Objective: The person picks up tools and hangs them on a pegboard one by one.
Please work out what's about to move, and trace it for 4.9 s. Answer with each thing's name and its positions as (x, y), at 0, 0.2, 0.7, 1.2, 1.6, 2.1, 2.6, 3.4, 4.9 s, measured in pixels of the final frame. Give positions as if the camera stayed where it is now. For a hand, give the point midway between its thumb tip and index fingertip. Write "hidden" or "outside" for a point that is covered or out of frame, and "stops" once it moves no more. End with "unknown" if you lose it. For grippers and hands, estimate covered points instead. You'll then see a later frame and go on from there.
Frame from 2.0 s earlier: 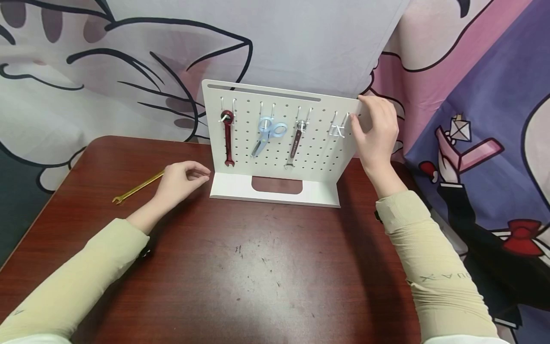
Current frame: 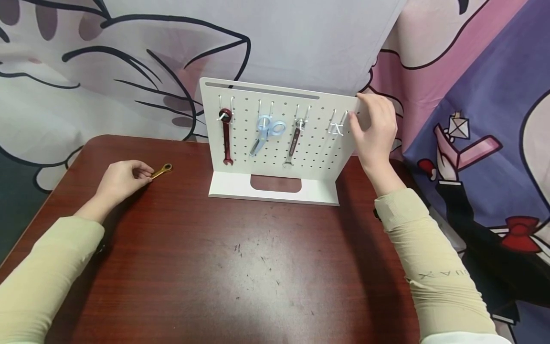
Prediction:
gold combination wrench: (153, 177) (153, 177) (153, 176) (154, 178) (155, 179) (166, 177) (189, 175) (229, 174) (307, 165)
left hand: (149, 176) (149, 176) (149, 177) (151, 178) (152, 179) (163, 178) (187, 177) (226, 175) (313, 159)

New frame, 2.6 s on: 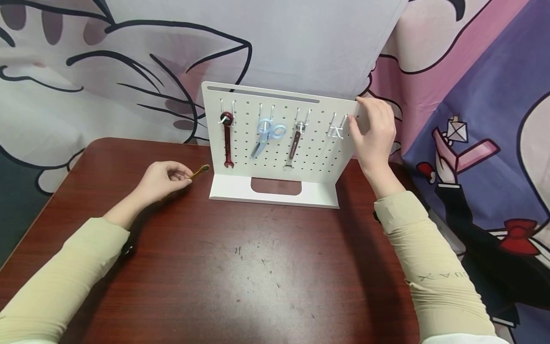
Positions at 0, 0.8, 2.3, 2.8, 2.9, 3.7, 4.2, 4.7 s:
gold combination wrench: (191, 177) (230, 176) (309, 167) (323, 165) (324, 165) (323, 159) (324, 156) (328, 145)
left hand: (188, 179) (227, 177) (313, 162) (329, 157) (330, 156) (328, 149) stops

